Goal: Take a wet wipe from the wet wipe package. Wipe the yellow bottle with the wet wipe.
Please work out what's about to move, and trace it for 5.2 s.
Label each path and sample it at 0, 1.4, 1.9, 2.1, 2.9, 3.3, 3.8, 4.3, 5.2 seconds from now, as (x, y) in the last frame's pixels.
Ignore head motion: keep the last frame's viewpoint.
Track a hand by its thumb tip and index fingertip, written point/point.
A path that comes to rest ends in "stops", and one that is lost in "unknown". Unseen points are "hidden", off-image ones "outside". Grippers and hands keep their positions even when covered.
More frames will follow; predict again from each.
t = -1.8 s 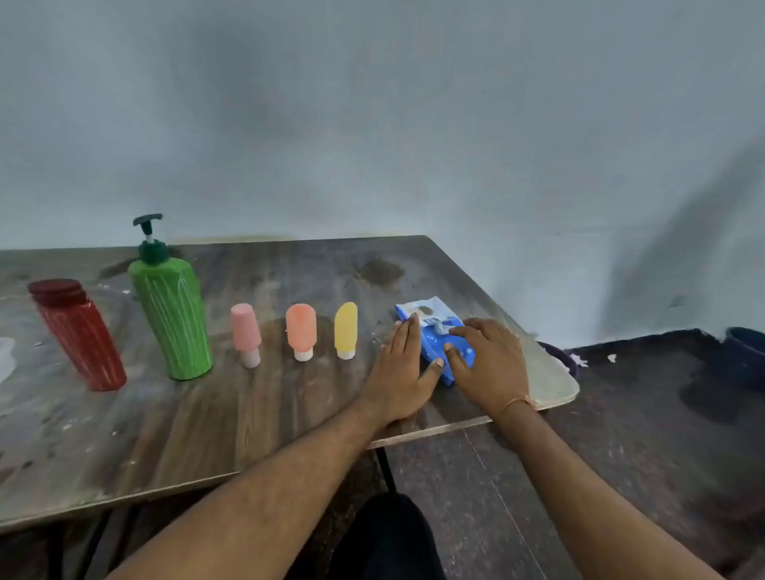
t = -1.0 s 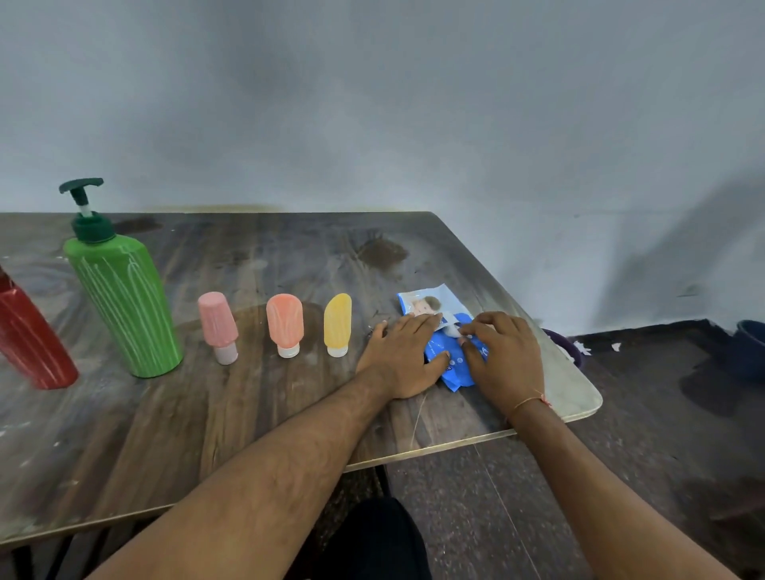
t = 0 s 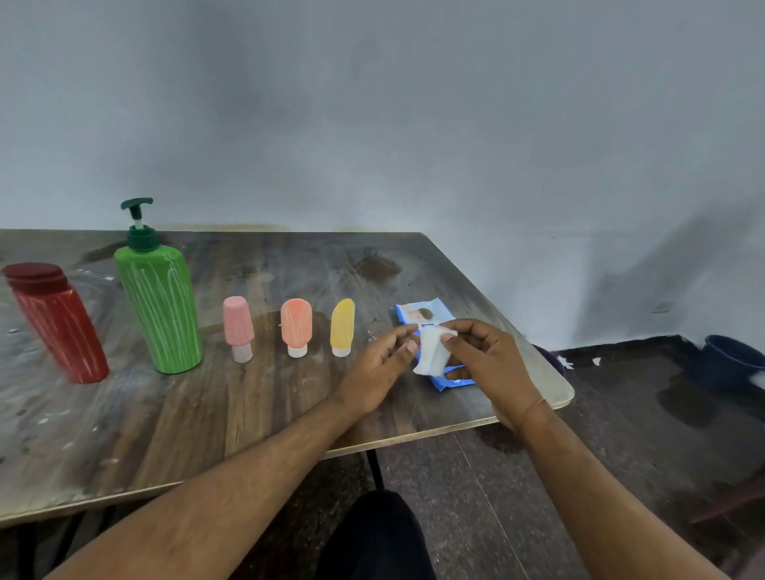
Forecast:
white wet wipe: (432, 350) (393, 354) (387, 363) (340, 370) (297, 390) (301, 389) (295, 389) (294, 390) (293, 383)
small yellow bottle with white cap: (343, 328) (341, 327) (290, 346) (267, 351) (272, 351) (277, 356) stops
left hand: (419, 343)/(418, 328) (354, 352)/(338, 340) (304, 377)/(302, 368) (272, 385)/(275, 377) (270, 386)/(279, 377) (273, 390)/(281, 381) (276, 392)/(284, 383) (276, 394)/(282, 389) (276, 396)/(283, 372)
right hand: (449, 337)/(443, 331) (399, 359)/(399, 347) (385, 358)/(389, 357) (333, 368)/(336, 360) (294, 393)/(290, 371) (296, 387)/(294, 370) (291, 387)/(285, 370) (292, 388)/(288, 368) (286, 381)/(289, 364)

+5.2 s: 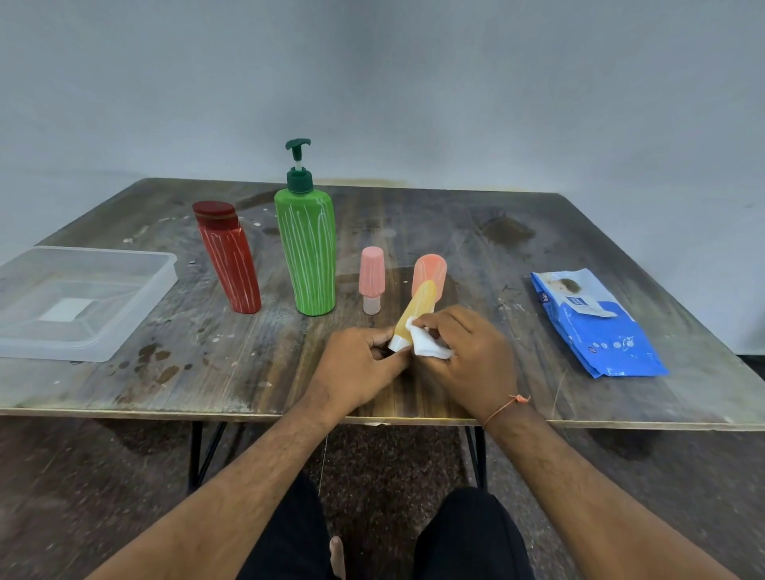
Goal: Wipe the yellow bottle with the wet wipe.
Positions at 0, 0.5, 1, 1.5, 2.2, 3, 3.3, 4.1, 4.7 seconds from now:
white wet wipe: (427, 342) (424, 353) (430, 340) (425, 340) (430, 339) (433, 339) (440, 333) (436, 343) (442, 333)
left hand: (410, 352)/(417, 329) (409, 352)/(409, 322) (406, 349)/(411, 332) (399, 343)/(405, 345) (397, 342)/(405, 347) (399, 344)/(405, 353) (400, 344)/(405, 355) (406, 351)/(415, 348) (408, 355)/(412, 351)
right hand: (419, 338)/(424, 322) (415, 349)/(419, 329) (424, 335)/(426, 319) (426, 336)/(421, 319) (427, 335)/(425, 318) (431, 334)/(428, 317) (437, 330)/(434, 311) (428, 335)/(429, 320) (437, 330)/(434, 313)

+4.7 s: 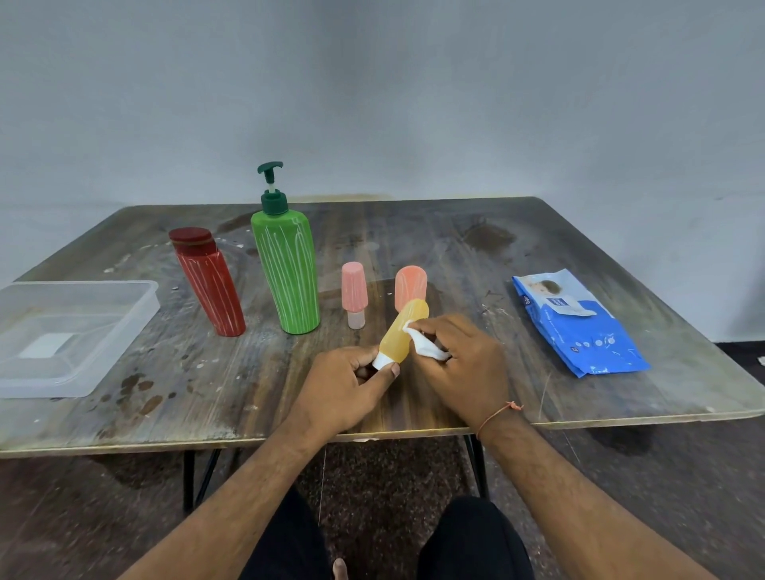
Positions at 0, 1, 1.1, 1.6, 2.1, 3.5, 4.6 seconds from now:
white wet wipe: (426, 343) (432, 337) (424, 343) (433, 341) (443, 327) (439, 335) (416, 361)
right hand: (420, 341)/(416, 324) (422, 335)/(423, 319) (419, 341)/(416, 323) (421, 336)/(423, 323) (431, 324)/(430, 309) (425, 328)/(426, 316) (404, 354)/(404, 337)

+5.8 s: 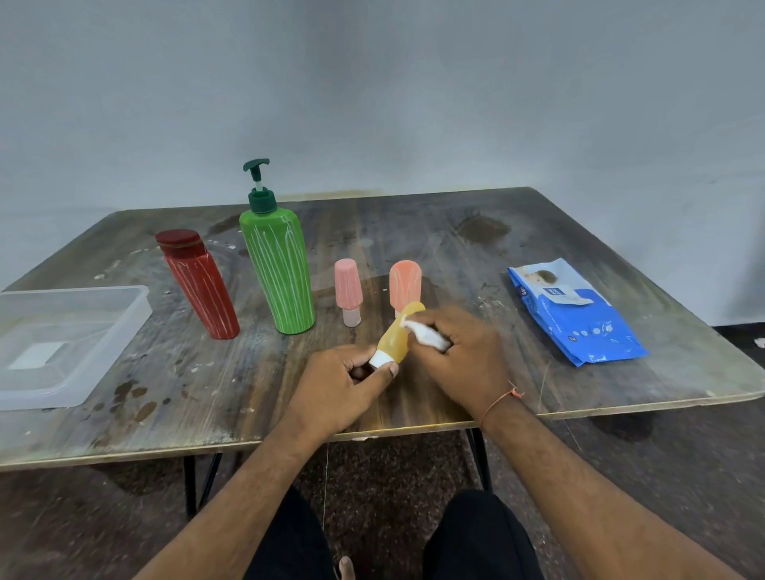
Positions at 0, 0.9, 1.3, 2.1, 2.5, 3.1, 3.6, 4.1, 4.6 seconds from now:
white wet wipe: (427, 334) (429, 327) (434, 324) (435, 320) (439, 319) (434, 319) (423, 322) (422, 327) (433, 318)
small yellow bottle with white cap: (397, 335) (394, 333) (390, 321) (390, 322) (394, 324) (394, 325) (382, 323) (374, 321) (381, 326)
left hand: (392, 366)/(393, 363) (384, 358)/(395, 352) (370, 345)/(383, 349) (371, 345)/(383, 356) (374, 349)/(388, 348) (382, 356)/(385, 334) (384, 356)/(378, 319) (358, 349)/(364, 306) (357, 354)/(370, 309)
right hand: (416, 330)/(412, 317) (421, 324)/(415, 306) (425, 319)/(421, 301) (425, 315)/(422, 300) (426, 314)/(423, 304) (422, 317)/(420, 298) (412, 320)/(410, 301) (412, 325)/(408, 309) (428, 312)/(425, 304)

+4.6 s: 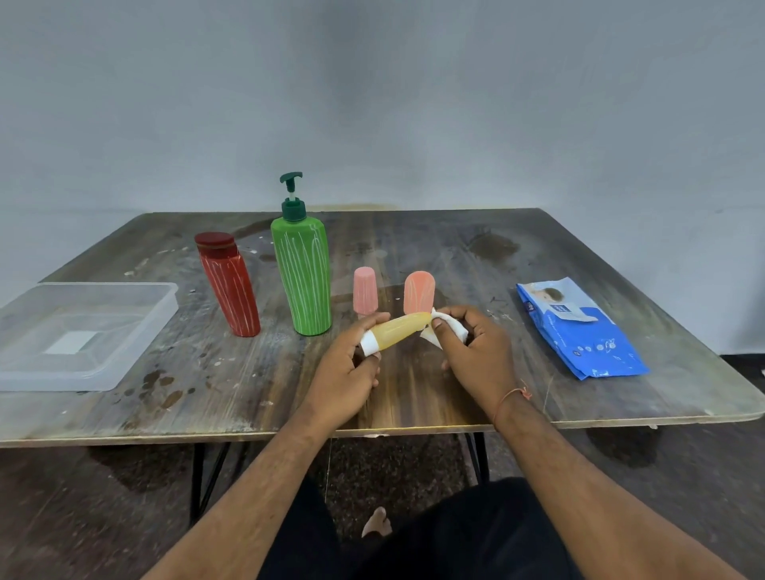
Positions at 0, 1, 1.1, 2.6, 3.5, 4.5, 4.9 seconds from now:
white wet wipe: (445, 326) (453, 323) (455, 323) (418, 355) (419, 353) (416, 348) (411, 351)
left hand: (372, 356)/(387, 314) (386, 365)/(390, 329) (393, 366)/(391, 333) (397, 364)/(397, 339) (394, 366)/(402, 339) (391, 363)/(397, 334) (390, 361)/(381, 354)
right hand: (441, 320)/(438, 313) (443, 319)/(438, 306) (443, 319)/(438, 306) (409, 350)/(409, 338) (404, 345)/(409, 338) (405, 338)/(406, 332) (401, 340)/(401, 334)

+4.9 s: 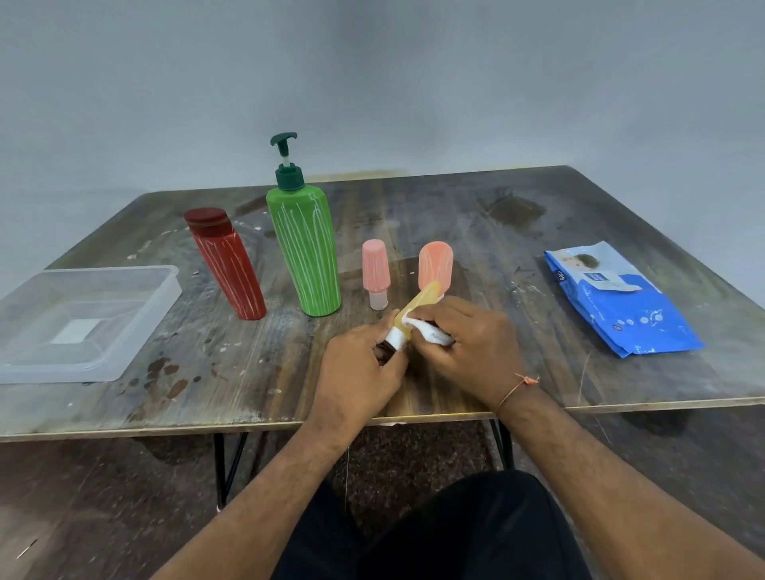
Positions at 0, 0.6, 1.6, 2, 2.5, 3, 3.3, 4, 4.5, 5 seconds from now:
white wet wipe: (428, 331) (433, 329) (427, 337) (430, 334) (439, 319) (442, 314) (430, 329) (448, 310) (446, 313) (444, 315)
small yellow bottle with white cap: (414, 312) (415, 315) (411, 305) (405, 299) (404, 298) (407, 299) (406, 299) (405, 301) (409, 303) (414, 306)
left hand: (405, 343)/(395, 335) (409, 345)/(406, 306) (403, 343)/(409, 319) (400, 334)/(408, 321) (397, 331)/(407, 322) (397, 332)/(407, 316) (393, 329)/(405, 314) (390, 329)/(394, 306) (397, 332)/(397, 301) (403, 335)/(407, 300)
right hand: (416, 320)/(416, 313) (421, 317)/(423, 311) (412, 327)/(414, 315) (416, 322)/(419, 312) (428, 311)/(430, 300) (435, 308)/(438, 293) (422, 320)/(420, 309) (440, 302)/(437, 291) (438, 304)/(439, 294) (438, 308)/(437, 295)

